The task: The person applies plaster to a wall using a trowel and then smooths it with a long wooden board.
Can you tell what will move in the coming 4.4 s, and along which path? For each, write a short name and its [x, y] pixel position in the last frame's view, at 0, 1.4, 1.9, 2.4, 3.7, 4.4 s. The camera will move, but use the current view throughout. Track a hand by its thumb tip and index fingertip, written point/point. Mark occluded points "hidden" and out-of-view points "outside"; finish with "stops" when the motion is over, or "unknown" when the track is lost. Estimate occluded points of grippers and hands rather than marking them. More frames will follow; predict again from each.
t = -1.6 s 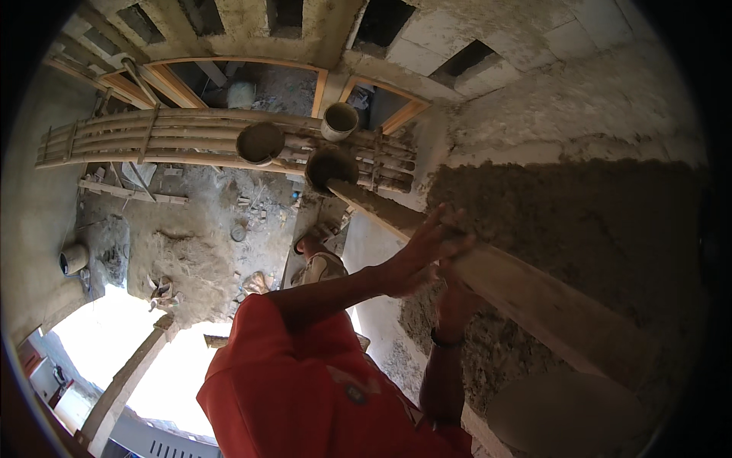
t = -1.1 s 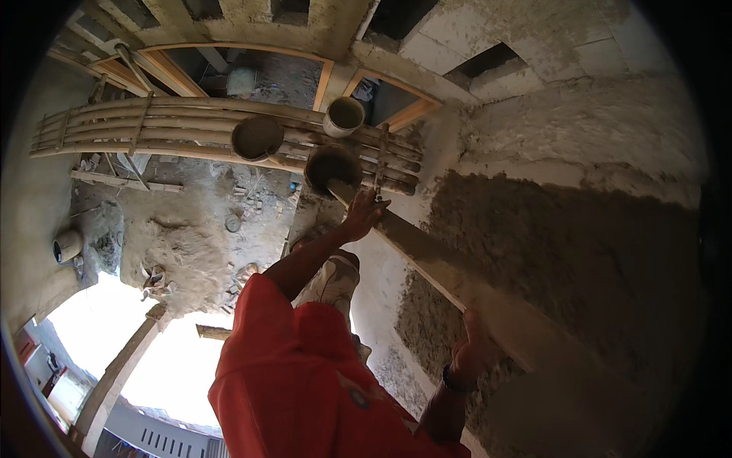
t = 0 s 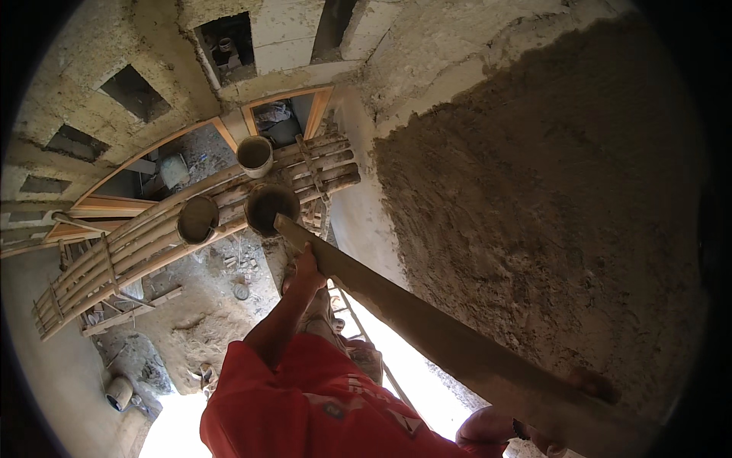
long wooden screed board: [429, 330] [417, 246] [442, 267] [457, 267] [562, 294] [501, 310]
left hand: [307, 240]/[319, 245] [395, 152]/[392, 152] [416, 166]/[413, 162] [423, 174]/[423, 157] [565, 155]/[555, 142] [457, 190]/[459, 198]
right hand: [574, 439]/[604, 383] [427, 300]/[430, 303] [451, 322]/[456, 324] [473, 334]/[476, 338] [543, 383]/[553, 389] [520, 414]/[535, 414]

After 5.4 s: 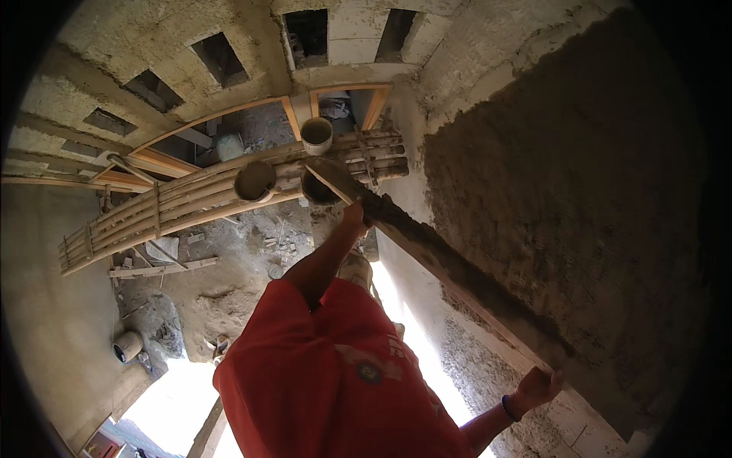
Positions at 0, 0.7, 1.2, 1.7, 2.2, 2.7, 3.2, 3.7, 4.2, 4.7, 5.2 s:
long wooden screed board: [452, 271] [467, 203] [449, 202] [444, 218] [410, 219] [394, 213] [442, 244] [474, 279] [519, 245] [558, 247] [643, 288]
left hand: [357, 195]/[364, 198] [319, 178]/[335, 179] [423, 200]/[441, 157] [364, 192]/[369, 183] [341, 184]/[339, 179] [336, 179]/[327, 180] [349, 192]/[354, 198] [399, 168]/[406, 174] [499, 128]/[494, 130] [541, 108]/[536, 107] [628, 82]/[613, 76]
right hand: [555, 380]/[563, 361] [422, 206]/[451, 190] [427, 214]/[450, 192] [439, 237]/[457, 217] [457, 235]/[490, 208] [453, 223]/[493, 199] [512, 238]/[558, 210] [544, 398]/[554, 403] [512, 345]/[518, 351] [552, 357]/[551, 347] [614, 393]/[618, 405]

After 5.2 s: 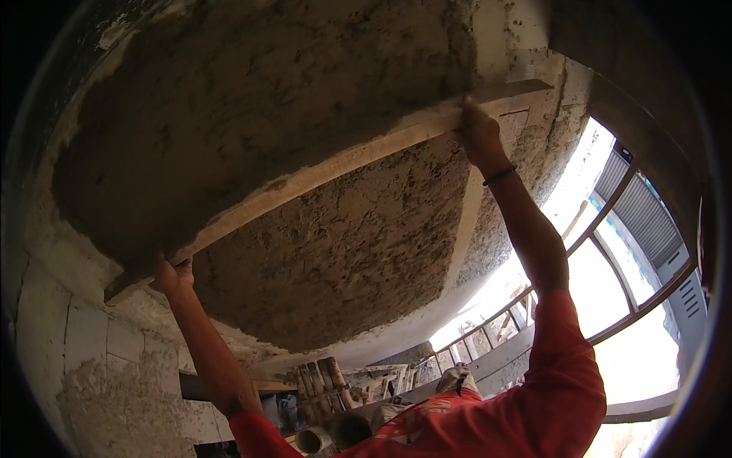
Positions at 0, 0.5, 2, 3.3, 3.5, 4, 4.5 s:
long wooden screed board: [320, 169] [250, 68] [333, 271] [368, 334] [369, 334] [385, 335] [379, 335]
left hand: [154, 245]/[160, 248] [90, 178]/[96, 183] [231, 298]/[232, 298] [319, 345]/[318, 343] [323, 343]/[321, 342] [344, 351]/[343, 351] [334, 351]/[333, 351]
right hand: [449, 120]/[460, 98] [457, 32]/[460, 9] [443, 232]/[450, 211] [426, 310]/[430, 303] [429, 313]/[434, 304] [438, 313]/[442, 305] [426, 319]/[431, 311]

